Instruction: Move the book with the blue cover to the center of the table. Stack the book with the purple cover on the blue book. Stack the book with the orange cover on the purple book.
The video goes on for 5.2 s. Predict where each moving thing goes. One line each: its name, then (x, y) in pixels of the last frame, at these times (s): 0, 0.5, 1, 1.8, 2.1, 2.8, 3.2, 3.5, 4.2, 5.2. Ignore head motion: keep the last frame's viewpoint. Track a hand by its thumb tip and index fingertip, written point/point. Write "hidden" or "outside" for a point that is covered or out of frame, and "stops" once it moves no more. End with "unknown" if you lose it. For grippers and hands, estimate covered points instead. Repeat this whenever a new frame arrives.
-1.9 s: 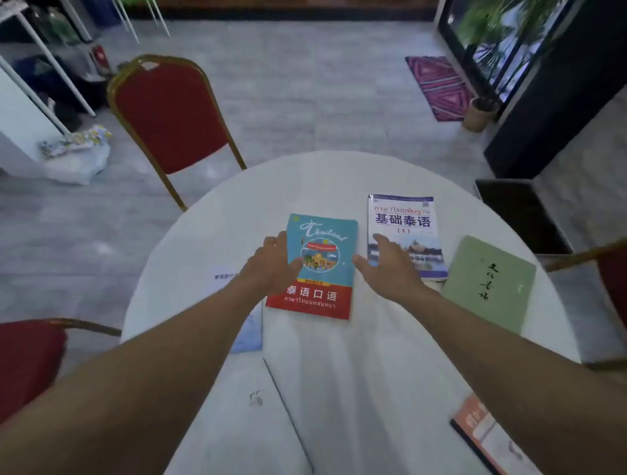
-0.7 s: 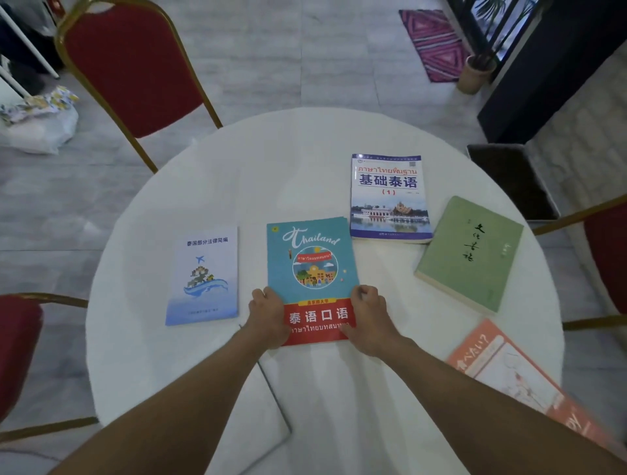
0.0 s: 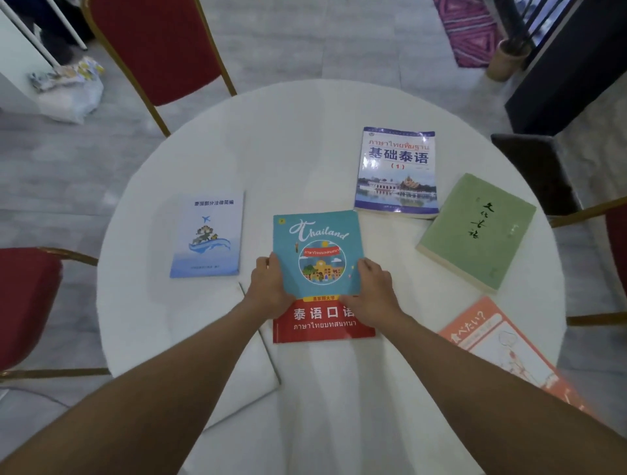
teal and red Thailand book: (320, 275) (327, 300) (327, 300) (327, 300) (327, 300) hidden hidden hidden hidden hidden
purple and white Thai textbook: (397, 170) (397, 170) (398, 165) (380, 174) (358, 211) (330, 290) (327, 290) (325, 288) (329, 294) (341, 295)
orange Snoopy notebook: (511, 362) (511, 362) (511, 362) (511, 362) (511, 362) (511, 362) (511, 362) (511, 362) (511, 362) (520, 395)
left hand: (298, 295)/(278, 257) (328, 261)/(309, 236) (372, 195)/(359, 187) (352, 190)/(353, 174) (320, 229)/(320, 209) (306, 299)/(280, 277) (304, 300)/(284, 285) (304, 301)/(283, 285) (306, 303)/(286, 283) (451, 357)/(437, 345)
right hand: (338, 294)/(354, 264) (367, 271)/(384, 254) (395, 198)/(427, 188) (392, 186)/(394, 205) (379, 228)/(388, 222) (357, 295)/(367, 273) (352, 296)/(365, 274) (351, 293)/(362, 274) (355, 300)/(366, 282) (504, 364)/(543, 349)

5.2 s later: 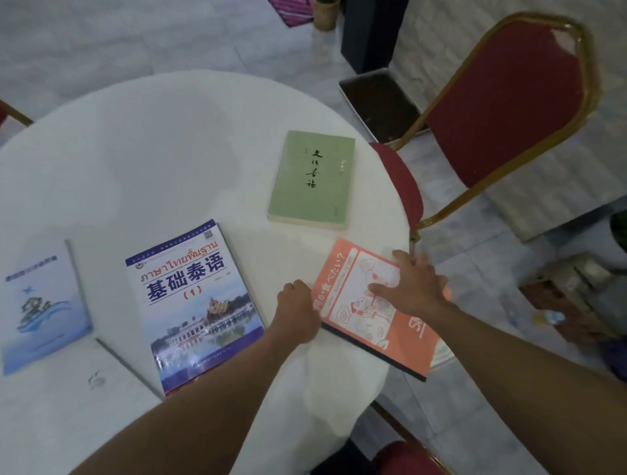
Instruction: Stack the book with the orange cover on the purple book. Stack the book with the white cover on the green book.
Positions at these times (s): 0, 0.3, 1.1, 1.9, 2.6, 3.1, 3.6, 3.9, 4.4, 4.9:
orange Snoopy notebook: (377, 306) (362, 307) (189, 291) (194, 302) (195, 302) (200, 298) stops
white book: (83, 411) (83, 411) (83, 411) (83, 411) (83, 411) (83, 411) (80, 427) (77, 432) (49, 355) (195, 254)
left hand: (324, 302)/(313, 297) (312, 301)/(300, 292) (162, 307)/(151, 292) (164, 316)/(148, 301) (160, 314)/(149, 304) (38, 355)/(21, 353) (58, 389)/(45, 393) (41, 393)/(33, 399) (32, 360)/(19, 357) (168, 254)/(165, 250)
right hand: (368, 284)/(395, 256) (364, 280)/(381, 270) (230, 285)/(235, 263) (225, 294)/(233, 268) (216, 289)/(226, 267) (105, 301)/(108, 269) (89, 381)/(103, 339) (80, 368)/(89, 356) (73, 286)/(75, 279) (225, 240)/(232, 219)

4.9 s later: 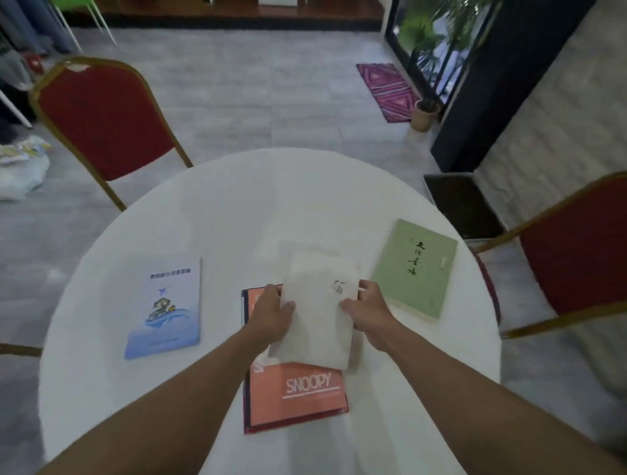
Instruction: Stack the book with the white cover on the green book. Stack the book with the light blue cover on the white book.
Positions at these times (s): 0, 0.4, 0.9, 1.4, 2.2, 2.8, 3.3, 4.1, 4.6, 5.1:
white book: (315, 309) (394, 283) (410, 270) (401, 289) (396, 302) (419, 298) stops
green book: (415, 267) (415, 267) (415, 267) (408, 246) (402, 256) stops
light blue booklet: (166, 307) (166, 307) (166, 307) (166, 307) (166, 307) (166, 307) (173, 306) (192, 284) (317, 277) (400, 301)
left hand: (290, 300)/(286, 295) (372, 273)/(367, 261) (392, 265)/(387, 258) (389, 288)/(377, 288) (368, 304)/(357, 281) (221, 301)/(205, 288) (157, 332)/(137, 325) (151, 292)/(160, 279) (284, 294)/(286, 285) (370, 315)/(369, 304)
right hand: (339, 303)/(346, 285) (416, 292)/(419, 274) (423, 281)/(448, 271) (424, 301)/(434, 293) (416, 308)/(436, 293) (275, 286)/(293, 265) (194, 322)/(210, 305) (205, 300)/(218, 297) (340, 301)/(342, 280) (427, 329)/(427, 308)

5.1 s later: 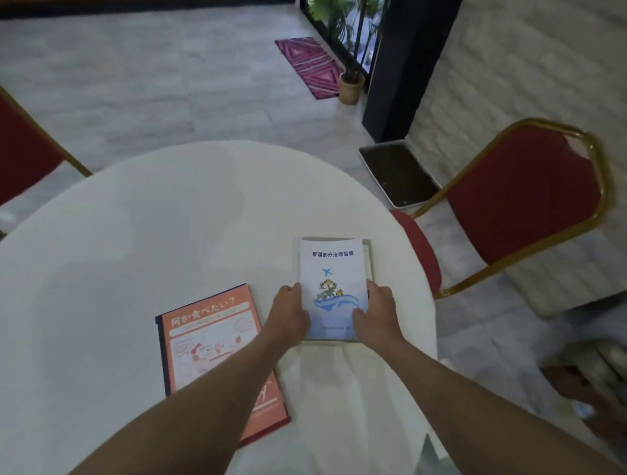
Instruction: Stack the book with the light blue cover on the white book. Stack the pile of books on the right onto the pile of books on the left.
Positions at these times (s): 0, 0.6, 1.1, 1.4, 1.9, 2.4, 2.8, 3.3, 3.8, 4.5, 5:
teal and red Thailand book: hidden hidden hidden hidden hidden hidden hidden (158, 281) (164, 284) (167, 277) (172, 278)
purple and white Thai textbook: hidden hidden hidden hidden hidden hidden hidden (162, 291) (168, 296) (172, 289) (176, 289)
orange Snoopy notebook: (220, 360) (220, 360) (220, 360) (220, 360) (220, 369) (216, 367) (177, 320) (180, 339) (185, 341) (188, 335) (191, 333)
left hand: (300, 313)/(299, 300) (310, 310)/(303, 288) (307, 313)/(304, 294) (270, 312)/(259, 290) (184, 362)/(158, 363) (178, 365)/(166, 352) (128, 330)/(112, 306) (126, 352)/(109, 327) (133, 358)/(115, 335) (140, 357)/(118, 327) (143, 359)/(131, 336)
right hand: (359, 313)/(358, 291) (359, 309)/(368, 296) (357, 308)/(369, 293) (332, 305)/(341, 273) (231, 350)/(253, 322) (231, 351)/(252, 319) (210, 302)/(219, 266) (230, 329)/(226, 306) (235, 329)/(231, 306) (237, 326)/(232, 303) (243, 329)/(236, 312)

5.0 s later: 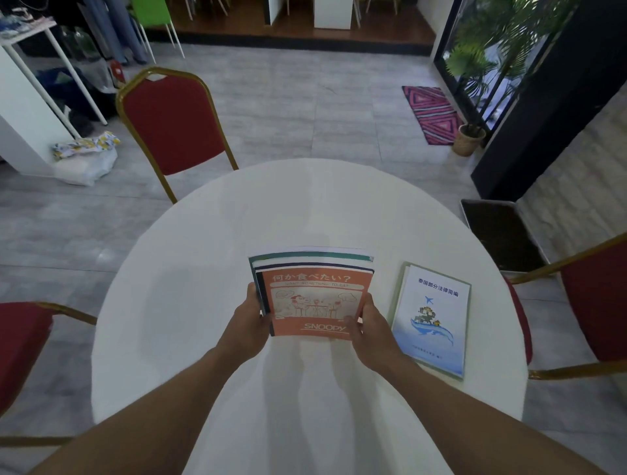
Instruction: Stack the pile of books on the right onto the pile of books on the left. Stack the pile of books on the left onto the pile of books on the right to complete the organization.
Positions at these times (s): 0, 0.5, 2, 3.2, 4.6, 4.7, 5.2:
orange Snoopy notebook: (312, 302) (311, 291) (300, 265) stops
green book: (399, 289) (399, 289) (399, 289) (434, 260) (424, 281) stops
light blue booklet: (431, 318) (431, 318) (428, 316) (427, 304) (415, 315) stops
left hand: (275, 307)/(275, 286) (279, 285)/(279, 282) (391, 302)/(375, 303) (402, 306)/(394, 279) (386, 306)/(392, 277) stops
right hand: (349, 315)/(347, 300) (345, 294)/(338, 282) (439, 311)/(463, 311) (444, 306)/(474, 297) (439, 326)/(451, 308) stops

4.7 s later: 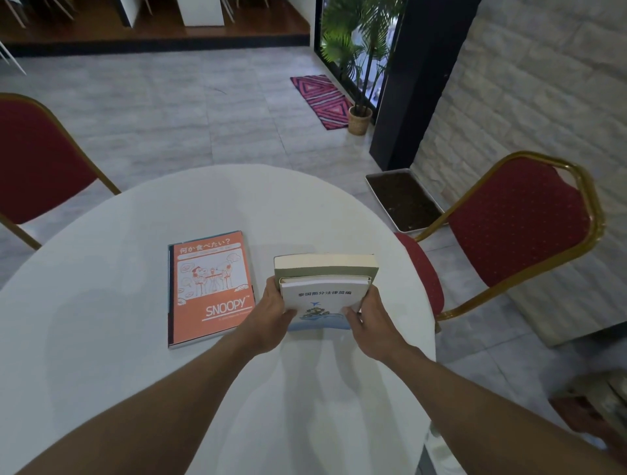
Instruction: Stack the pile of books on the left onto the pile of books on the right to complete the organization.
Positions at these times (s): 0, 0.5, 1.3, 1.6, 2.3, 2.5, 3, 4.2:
green book: (325, 267) (325, 267) (324, 270) (325, 269) (281, 240) (236, 241) (202, 242) (199, 238)
light blue booklet: (323, 304) (322, 305) (321, 306) (322, 305) (280, 299) (239, 294) (212, 288) (207, 283)
left hand: (293, 304)/(293, 275) (293, 303)/(293, 273) (293, 305)/(293, 274) (294, 304)/(294, 273) (254, 293)/(252, 298) (208, 289)/(211, 295) (184, 287)/(176, 291) (175, 279)/(174, 274)
right hand: (347, 307)/(354, 286) (349, 307)/(353, 288) (347, 308)/(352, 289) (347, 308)/(352, 289) (306, 291)/(305, 289) (261, 281)/(262, 283) (232, 272)/(245, 276) (230, 272)/(248, 260)

